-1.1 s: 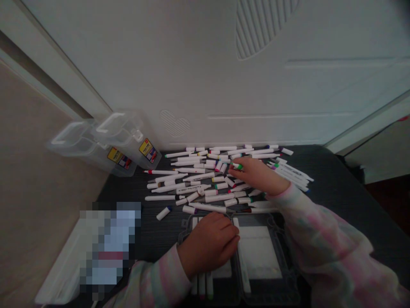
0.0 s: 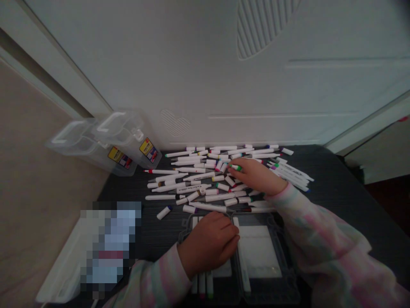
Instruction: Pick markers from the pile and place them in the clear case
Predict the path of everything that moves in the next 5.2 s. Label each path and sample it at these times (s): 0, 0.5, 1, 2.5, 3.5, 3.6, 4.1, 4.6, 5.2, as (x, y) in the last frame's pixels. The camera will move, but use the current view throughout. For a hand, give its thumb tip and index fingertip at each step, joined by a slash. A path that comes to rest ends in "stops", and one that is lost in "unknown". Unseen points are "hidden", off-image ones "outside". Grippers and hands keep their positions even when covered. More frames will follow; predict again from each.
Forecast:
right hand: (230, 170)/(228, 170) (233, 173)/(223, 168) (232, 173)/(224, 168) (236, 168)/(229, 161) stops

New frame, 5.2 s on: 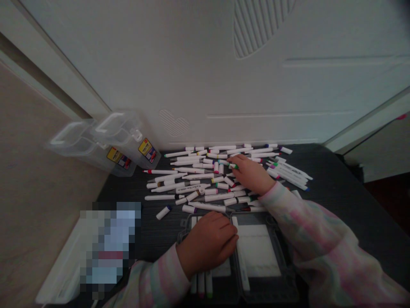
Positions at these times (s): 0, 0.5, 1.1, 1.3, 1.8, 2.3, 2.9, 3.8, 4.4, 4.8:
white marker with green collar: (236, 167) (243, 175) (239, 175) (241, 173) (242, 176) (257, 167) (260, 162) (259, 164) (267, 159) (247, 172)
right hand: (234, 168)/(227, 161) (229, 177)/(220, 181) (232, 179)/(232, 178) (235, 178)/(236, 177) (237, 180)/(238, 180) (251, 173)/(251, 173) (252, 165)/(254, 167) (251, 167)/(254, 169) (257, 161)/(259, 165) (241, 175)/(242, 175)

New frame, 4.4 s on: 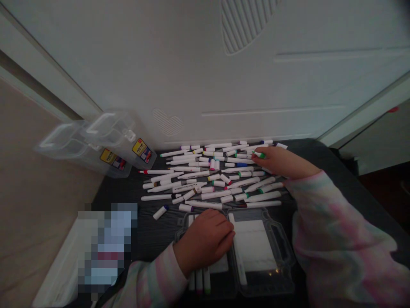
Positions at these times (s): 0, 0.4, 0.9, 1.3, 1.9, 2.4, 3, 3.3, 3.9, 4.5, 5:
white marker with green collar: (262, 156) (243, 169) (237, 175) (239, 173) (256, 172) (240, 171) (255, 155) (241, 162) stops
white cap with dark green end: (245, 175) hidden hidden hidden (239, 182) (243, 179) (247, 176) hidden hidden hidden hidden
right hand: (252, 158)/(255, 162) (237, 172)/(239, 172) (234, 178)/(232, 176) (234, 177)/(235, 176) (238, 188)/(234, 183) (233, 177)/(233, 176) (244, 157)/(243, 159) (234, 164)/(236, 167) stops

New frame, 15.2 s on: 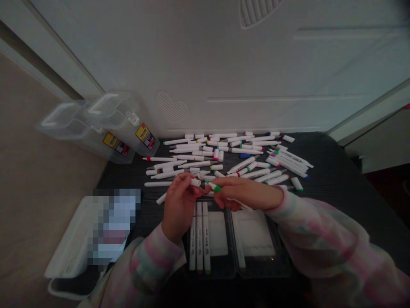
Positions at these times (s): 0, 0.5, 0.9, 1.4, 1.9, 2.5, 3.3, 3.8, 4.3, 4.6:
white marker with green collar: (231, 197) (225, 199) (229, 198) (236, 196) (237, 200) (238, 205) (230, 194) (286, 209) (277, 235) (275, 236)
white cap with bright green end: (196, 182) (208, 191) (221, 185) (243, 175) (251, 180) (254, 186) (237, 172) (282, 175) (269, 212) hidden
left hand: (190, 178)/(192, 177) (205, 190)/(211, 185) (212, 228)/(222, 184) (215, 205)/(220, 187) (229, 220)/(232, 211) (231, 222)/(233, 217) (227, 215)/(224, 214) (241, 247)/(248, 228) (238, 238)/(244, 228) (237, 235)/(244, 228)
right hand: (216, 195)/(212, 200) (215, 203)/(213, 207) (207, 190)/(202, 204) (234, 162)/(226, 170) (252, 158)/(225, 190) (249, 169)/(220, 172) (241, 164)/(221, 176) (278, 171)/(279, 165) (257, 200)/(265, 203) (257, 199)/(263, 202)

